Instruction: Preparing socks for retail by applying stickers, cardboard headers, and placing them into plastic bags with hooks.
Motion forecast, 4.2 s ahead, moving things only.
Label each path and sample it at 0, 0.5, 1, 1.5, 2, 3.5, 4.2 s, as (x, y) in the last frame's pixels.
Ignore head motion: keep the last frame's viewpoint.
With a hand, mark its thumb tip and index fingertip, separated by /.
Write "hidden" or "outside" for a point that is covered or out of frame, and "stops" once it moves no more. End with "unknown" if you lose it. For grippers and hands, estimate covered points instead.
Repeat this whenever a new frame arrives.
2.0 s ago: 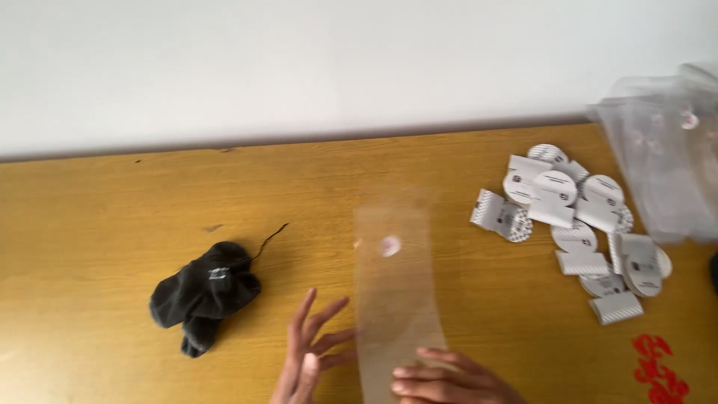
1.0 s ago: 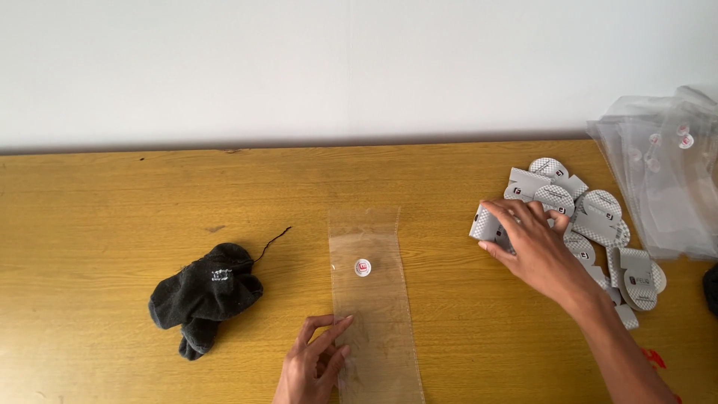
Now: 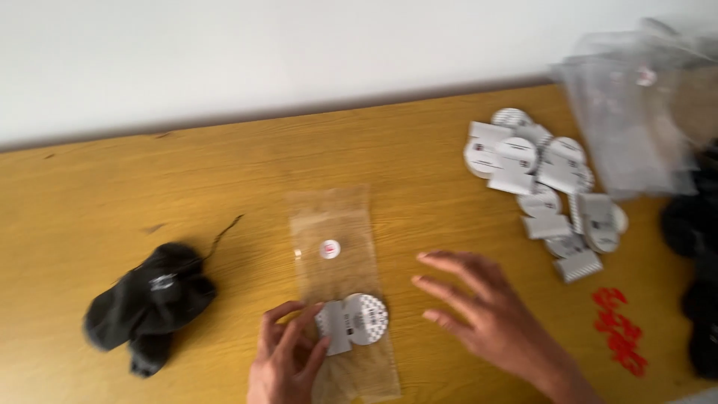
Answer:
clear plastic bag with round sticker: (341, 294) (341, 294) (341, 294) (341, 294) (341, 294) (316, 273) (294, 245)
checkered cardboard header: (351, 322) (351, 322) (351, 322) (351, 322) (351, 322) (352, 296) (341, 223)
small red plastic hook: (609, 297) (606, 288) (610, 278) (612, 278) (624, 269) (420, 285) (420, 285)
left hand: (331, 340)/(325, 312) (316, 336)/(307, 309) (313, 336)/(304, 309) (316, 340)/(308, 313) (322, 339)/(320, 313) (300, 330)/(301, 316) (298, 347)/(299, 317)
right hand: (427, 322)/(414, 286) (607, 303)/(618, 291) (614, 290)/(622, 281) (600, 281)/(607, 274) (626, 266)/(625, 263) outside/(319, 348) (328, 323)/(316, 258)

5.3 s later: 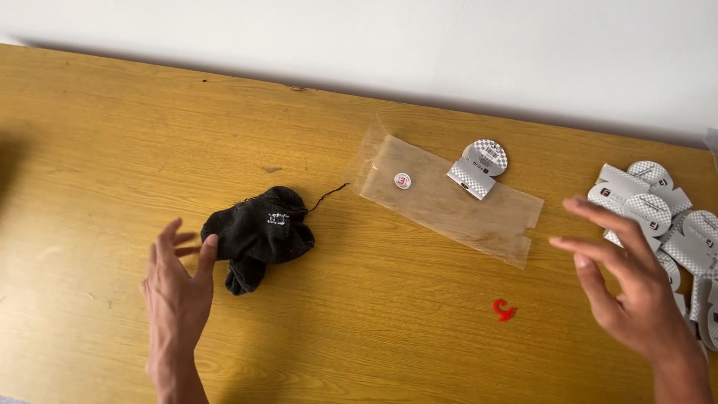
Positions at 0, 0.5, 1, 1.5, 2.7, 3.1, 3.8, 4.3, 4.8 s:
dark gray ankle sock with white logo: (258, 229) (294, 249) (402, 291) (416, 291) (428, 351) (435, 294) (428, 320) (440, 306) (427, 317)
left hand: (213, 241)/(173, 219) (292, 271)/(276, 259) (409, 320)/(395, 290) (401, 302)/(401, 312) (407, 317)/(398, 324) (419, 320)/(404, 308) (396, 294)/(389, 309) (400, 303)/(393, 314) (409, 317)/(394, 316)
right hand: (573, 260)/(553, 243) (466, 327)/(442, 301) (430, 325)/(416, 310) (457, 304)/(452, 307) (450, 399)/(454, 372) (429, 329)/(425, 301) (441, 342)/(445, 337) (441, 346)/(430, 277) (442, 339)/(433, 330)

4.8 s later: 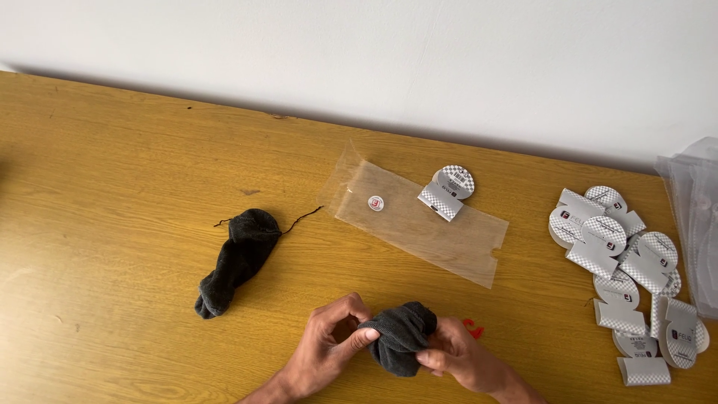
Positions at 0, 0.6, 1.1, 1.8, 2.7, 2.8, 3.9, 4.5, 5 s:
dark gray ankle sock with white logo: (401, 336) (418, 369) (419, 327) (387, 329) (384, 371) (382, 370) (393, 388) (431, 270) (414, 288)
left hand: (379, 333)/(365, 333) (387, 335)/(377, 344) (386, 350)/(393, 317) (309, 287)/(316, 312) (386, 344)/(386, 336) (377, 335)/(376, 333) (375, 323)/(377, 334) (378, 330)/(370, 267) (306, 278)/(321, 276)
right hand: (414, 356)/(407, 349) (439, 402)/(419, 370) (410, 348)/(395, 343) (443, 327)/(454, 304) (412, 335)/(411, 328) (412, 336)/(405, 333) (418, 389)/(412, 384) (489, 292)/(477, 297) (507, 275)/(504, 292)

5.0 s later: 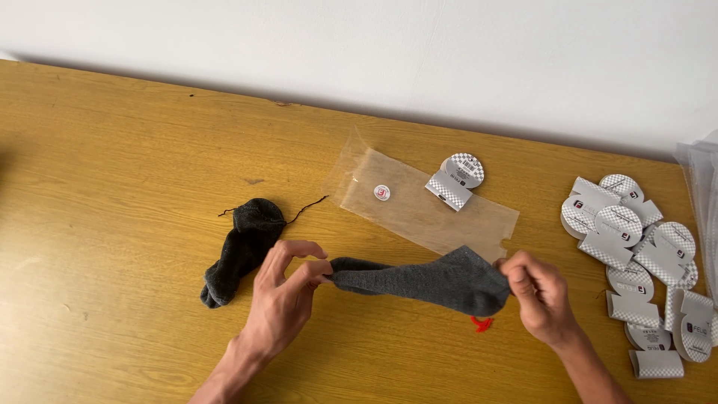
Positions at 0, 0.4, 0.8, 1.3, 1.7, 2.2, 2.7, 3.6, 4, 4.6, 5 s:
dark gray ankle sock with white logo: (421, 281) (417, 281) (412, 278) (398, 273) (403, 284) (402, 299) (394, 304) (407, 303) (402, 311) (399, 306) (380, 309)
left hand: (310, 269)/(326, 268) (344, 289)/(346, 266) (344, 292)/(349, 267) (327, 264)/(350, 249) (341, 267)/(339, 280) (365, 298)/(370, 264) (351, 294)/(355, 290) (368, 327)/(367, 265) (358, 291)/(366, 276) (376, 349)/(370, 301) (374, 401)/(373, 355)
right hand: (517, 267)/(513, 284) (461, 283)/(465, 261) (483, 290)/(476, 295) (457, 282)/(449, 280) (463, 292)/(471, 296) (447, 322)/(462, 319) (445, 311)/(448, 251) (451, 307)/(469, 293) (451, 296)/(451, 268) (443, 289)/(432, 263) (363, 398)/(346, 335)

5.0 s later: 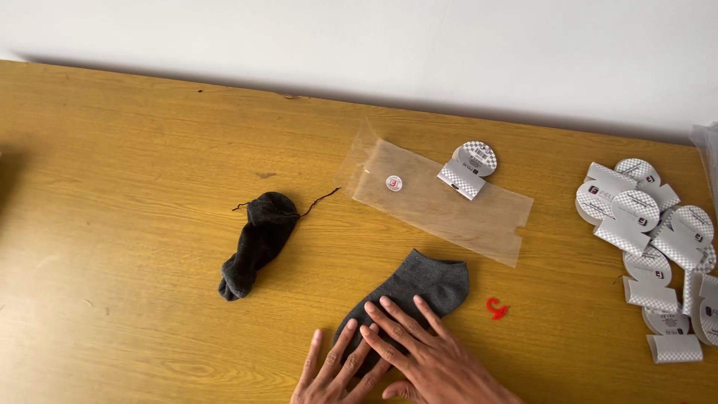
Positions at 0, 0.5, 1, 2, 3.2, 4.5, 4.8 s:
dark gray ankle sock with loose thread: (259, 244) (259, 244) (259, 244) (391, 330) (406, 387) (405, 326) (417, 332)
left hand: (393, 394)/(391, 348) (373, 384)/(391, 355) (262, 307)/(245, 269) (350, 338)/(357, 334) (398, 335)/(389, 336) (367, 323)/(371, 322) (385, 348)/(380, 330)
right hand: (381, 391)/(364, 328) (409, 332)/(413, 262) (457, 323)/(441, 304) (433, 348)/(425, 343) unknown

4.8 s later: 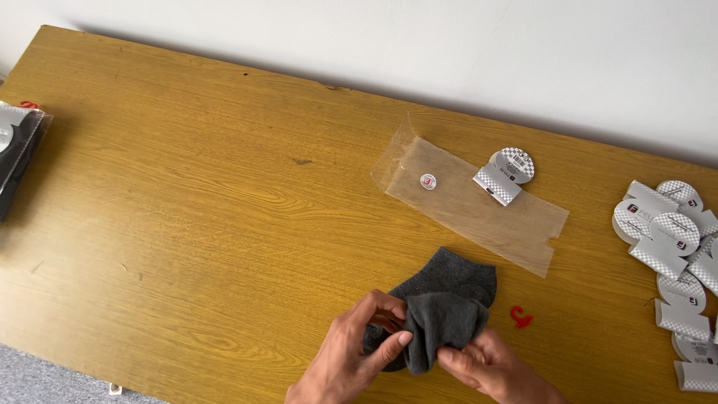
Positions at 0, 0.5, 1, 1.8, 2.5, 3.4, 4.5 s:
dark gray ankle sock with loose thread: (440, 327) (442, 346) (434, 340) (415, 326) (405, 306) (414, 303) (432, 316)
left hand: (409, 337)/(404, 320) (441, 391)/(440, 339) (407, 340)/(402, 312) (351, 305)/(339, 301) (346, 298)/(335, 303) (357, 308)/(345, 283) (376, 311)/(375, 311)
right hand: (436, 354)/(437, 358) (438, 388)/(420, 336) (420, 370)/(405, 332) (474, 329)/(503, 350) (464, 330)/(497, 332) (470, 324)/(483, 320) (485, 308)/(490, 305)

